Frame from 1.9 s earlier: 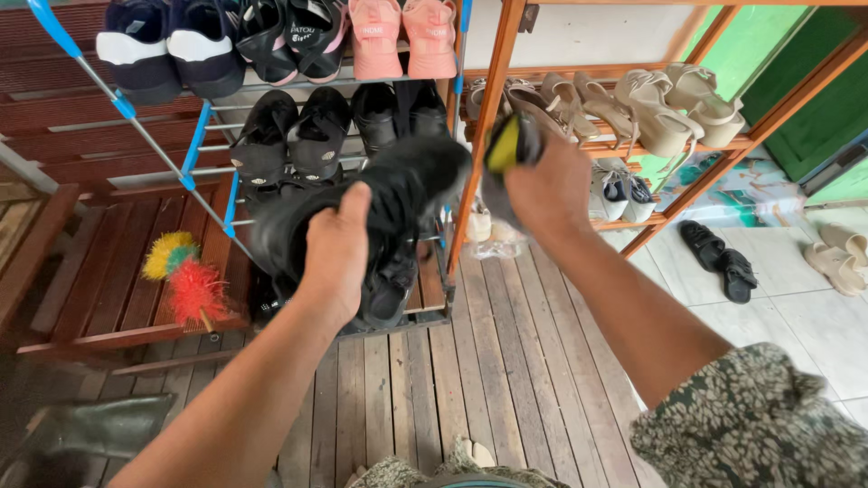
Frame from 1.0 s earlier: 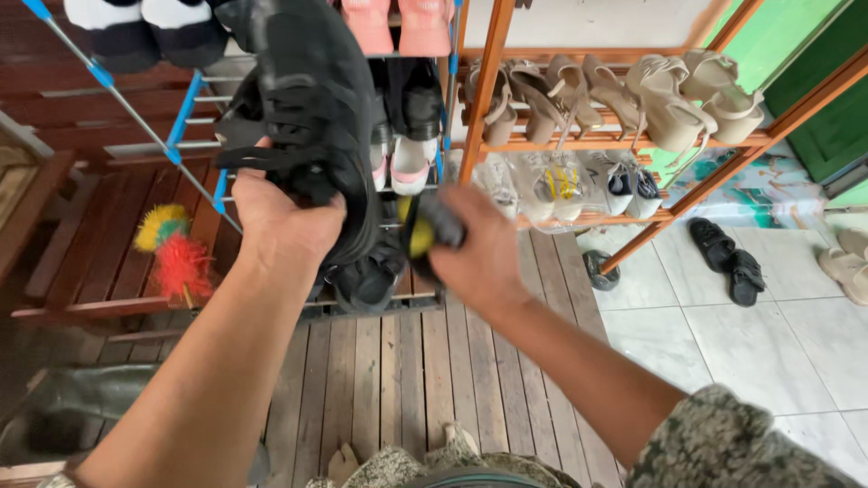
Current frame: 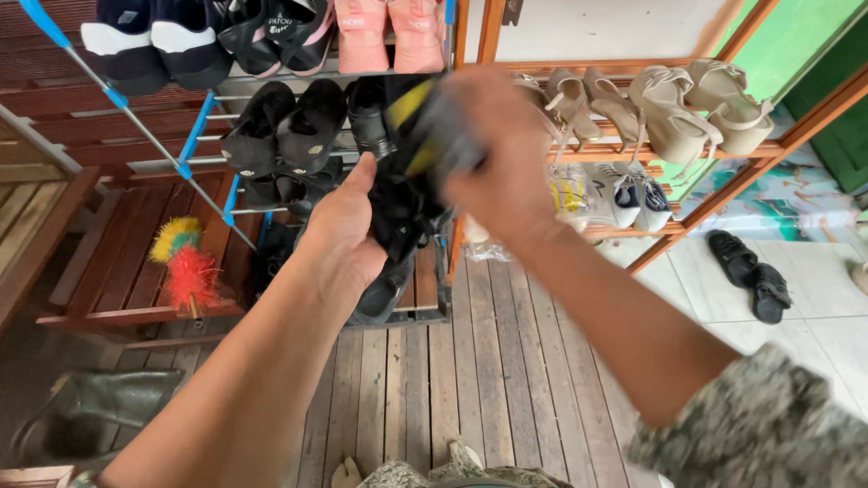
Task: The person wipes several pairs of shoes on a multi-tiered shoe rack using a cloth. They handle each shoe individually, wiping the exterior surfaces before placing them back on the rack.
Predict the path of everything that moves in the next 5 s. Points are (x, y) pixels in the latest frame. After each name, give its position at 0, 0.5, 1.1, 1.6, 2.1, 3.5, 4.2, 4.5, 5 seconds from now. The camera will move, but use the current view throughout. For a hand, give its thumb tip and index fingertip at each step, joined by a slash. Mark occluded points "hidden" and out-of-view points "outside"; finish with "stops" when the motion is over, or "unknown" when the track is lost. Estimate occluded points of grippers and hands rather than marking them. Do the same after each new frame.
gray and yellow cloth: (434, 129) (454, 97) (407, 221) (452, 101) (519, 80) (492, 216) (439, 172) (448, 253) (402, 256)
black lace-up sneaker: (400, 190) (395, 193) (341, 117) (328, 121) (343, 154) (390, 270) (397, 296) (396, 294) (370, 277)
left hand: (366, 157)/(400, 157) (341, 164)/(362, 155) (296, 143)/(306, 110) (273, 126)/(280, 92) (373, 156)/(379, 142) (390, 299)/(389, 303) (392, 328)/(391, 332) (364, 309)/(368, 316) (362, 282)/(362, 288)
right hand: (453, 158)/(448, 106) (463, 144)/(486, 81) (396, 255)/(430, 183) (437, 146)/(473, 80) (508, 98)/(530, 60) (485, 221)/(507, 209) (435, 186)/(447, 177) (431, 267)/(445, 250) (400, 282)/(415, 257)

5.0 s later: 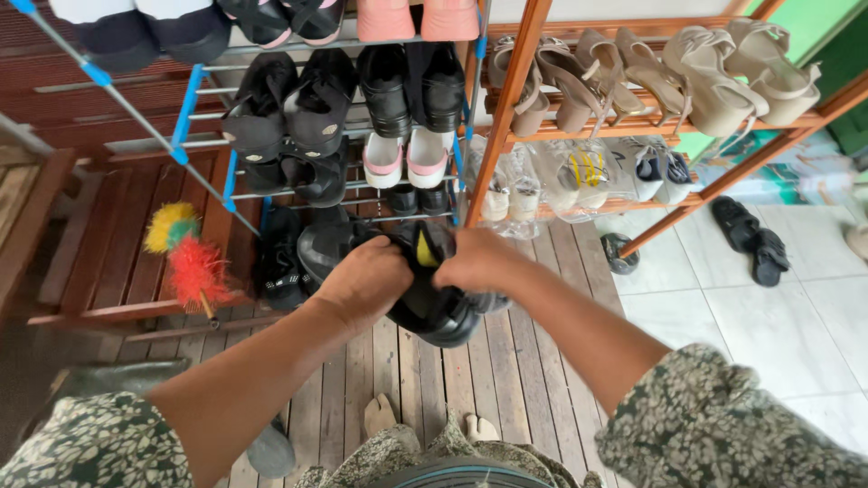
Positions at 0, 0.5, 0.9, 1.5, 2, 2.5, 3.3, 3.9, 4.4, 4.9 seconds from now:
gray and yellow cloth: (434, 253) (484, 260) (490, 273) (382, 316) (381, 276) (402, 232) (389, 230) (307, 255) (282, 253) (282, 195)
black lace-up sneaker: (400, 278) (412, 234) (427, 239) (357, 249) (325, 207) (338, 146) (321, 141) (221, 186) (193, 176) (182, 135)
pair of black canvas shoes: (292, 103) (292, 103) (292, 103) (292, 103) (292, 103) (286, 113) (271, 139) (119, 256) (96, 239) (137, 235)
left hand: (392, 283)/(391, 290) (405, 267)/(413, 266) (432, 321)/(438, 289) (352, 316)/(371, 295) (294, 228)/(300, 198) (297, 170)/(291, 125) (270, 168)/(258, 137) outside (64, 260)/(39, 229) (112, 234)/(118, 222)
right hand: (437, 285)/(446, 252) (467, 273)/(492, 267) (468, 286)/(484, 290) (365, 342)/(380, 303) (362, 286)/(370, 261) (397, 244)/(388, 212) (389, 236)/(376, 205) (294, 258)/(295, 239) (284, 259)/(270, 234) (262, 204)/(269, 178)

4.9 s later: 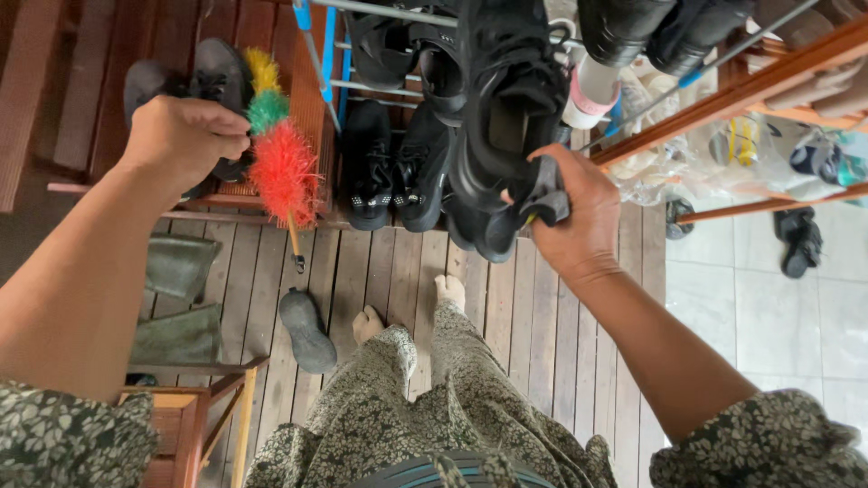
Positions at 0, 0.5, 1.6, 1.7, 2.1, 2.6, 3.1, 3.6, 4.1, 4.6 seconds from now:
gray and yellow cloth: (547, 192) (550, 102) (456, 168) (412, 226) (345, 322) (326, 297) (312, 316) (294, 371) (332, 392) (336, 368)
black lace-up sneaker: (506, 102) (524, 30) outside stops
black lace-up sneaker: (306, 331) (306, 331) (306, 331) (306, 331) (306, 331) (306, 331) (306, 331) (276, 332) (265, 358) (233, 313)
pair of black canvas shoes: (190, 102) (166, 145) stops
left hand: (239, 146)/(243, 127) (414, 107)/(414, 75) (338, 280)/(345, 265) (322, 318)/(330, 306) (267, 345)/(270, 342) (232, 345)/(253, 340) (253, 335)/(278, 337) (237, 360)/(272, 348) (281, 407)/(228, 410) outside
right hand: (504, 191)/(535, 162) (532, 111)/(547, 82) (425, 178)/(457, 144) (387, 245)/(420, 213) (328, 327)/(345, 314) (307, 288)/(311, 295) (299, 304)/(302, 312) (290, 381)/(274, 352) (298, 390)/(305, 381) (298, 362)/(324, 333)

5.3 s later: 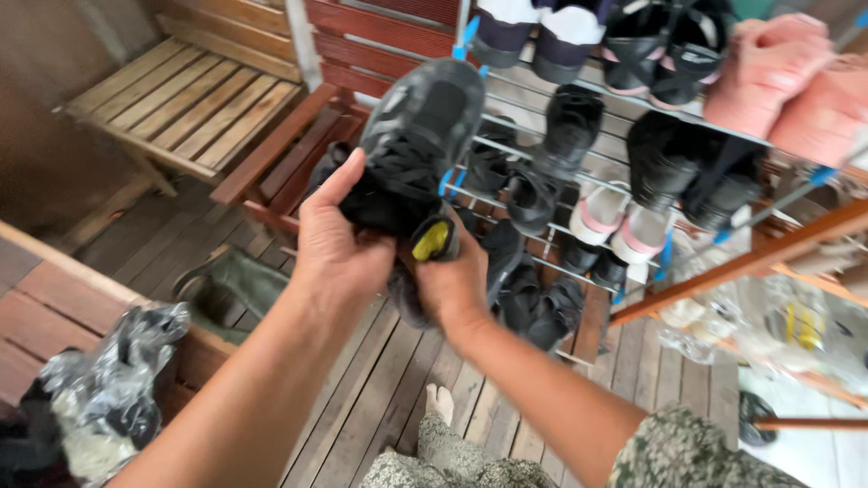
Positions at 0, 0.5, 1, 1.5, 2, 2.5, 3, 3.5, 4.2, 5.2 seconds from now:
gray and yellow cloth: (426, 258) (587, 119) (665, 196) (637, 251) (670, 246) (715, 250) (703, 187) (649, 170) (775, 145) (760, 220)
black lace-up sneaker: (414, 146) (472, 176) (545, 183) (521, 155) (595, 163) (713, 150) (685, 128) (688, 113) (643, 123) (686, 137)
left hand: (361, 157)/(378, 152) (406, 139)/(481, 141) (508, 148)/(543, 160) (528, 176)/(517, 196) (580, 214)/(569, 198) (645, 199)/(650, 176) (636, 164)/(650, 155) (607, 105)/(635, 105) (632, 159)/(624, 175) (603, 110)/(637, 126)
right hand: (396, 238)/(422, 203) (568, 103)/(597, 90) (648, 194)/(668, 182) (641, 240)/(615, 237) (676, 238)/(660, 184) (707, 250)/(717, 203) (688, 219)/(700, 151) (667, 196)/(660, 137) (741, 164)/(775, 110) (752, 227)/(775, 212)

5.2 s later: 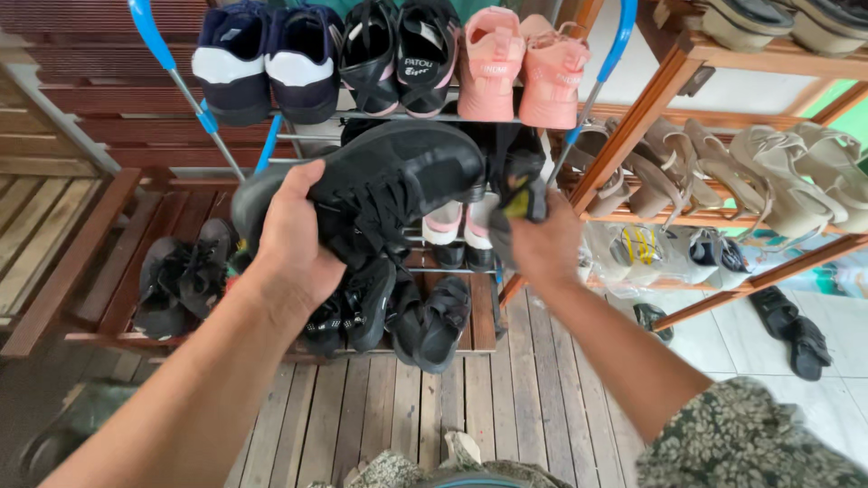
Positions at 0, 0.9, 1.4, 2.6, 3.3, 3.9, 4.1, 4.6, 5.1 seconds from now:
gray and yellow cloth: (518, 201) (390, 313) (405, 237) (354, 231) (362, 135) (444, 234) (385, 213) (337, 248) (344, 262)
black lace-up sneaker: (364, 190) (318, 160) (350, 165) (291, 193) (333, 227) (327, 262) (317, 269) (290, 288) (290, 281)
left hand: (323, 164)/(367, 165) (263, 203)/(275, 171) (290, 201)/(320, 174) (236, 181)/(271, 169) (357, 269)/(348, 243) (302, 318)/(321, 290) (311, 315)/(329, 299) (310, 305)/(321, 296) (311, 312)/(328, 293)
right hand: (514, 209)/(526, 189) (403, 293)/(410, 280) (374, 234)/(388, 220) (345, 252)/(349, 188) (360, 202)/(358, 154) (441, 224)/(444, 212) (392, 226)/(397, 214) (335, 255)/(349, 236) (319, 309)/(339, 252)

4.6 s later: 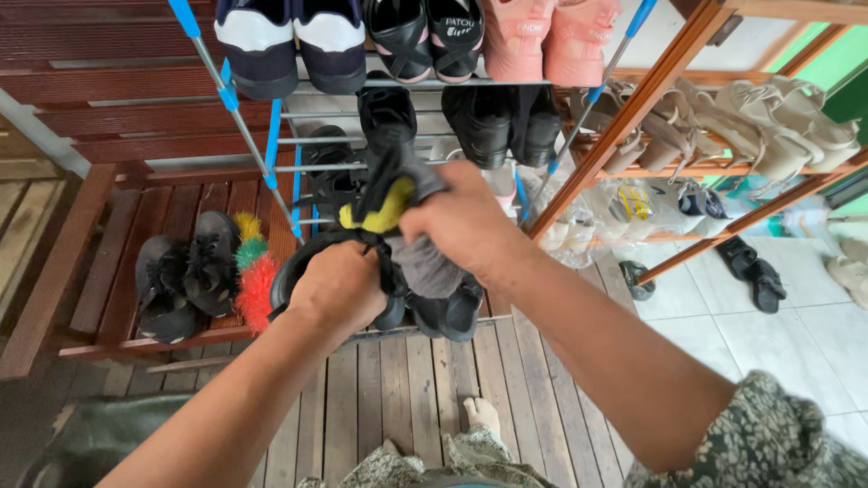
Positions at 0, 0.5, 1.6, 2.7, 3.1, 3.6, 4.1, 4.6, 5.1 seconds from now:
gray and yellow cloth: (407, 217) (421, 230) (450, 209) (410, 264) (423, 311) (545, 283) (576, 284) (695, 224) (572, 305)
black lace-up sneaker: (346, 264) (352, 257) (390, 271) (390, 257) (410, 255) (559, 281) (597, 271) (541, 261) (460, 257)
left hand: (370, 280)/(376, 270) (378, 285)/(392, 265) (389, 247)/(405, 191) (406, 237)/(411, 221) (425, 251)/(430, 232) (518, 344)/(544, 248) (562, 359)/(548, 245) (546, 323)/(503, 258) (486, 302)/(435, 292)
right hand: (410, 224)/(415, 203) (406, 279)/(410, 221) (435, 216)/(446, 200) (423, 282)/(416, 276) (430, 369)/(432, 343) (525, 335)/(507, 298) (559, 328)/(545, 298) (677, 197)/(656, 199) (562, 324)/(535, 256)

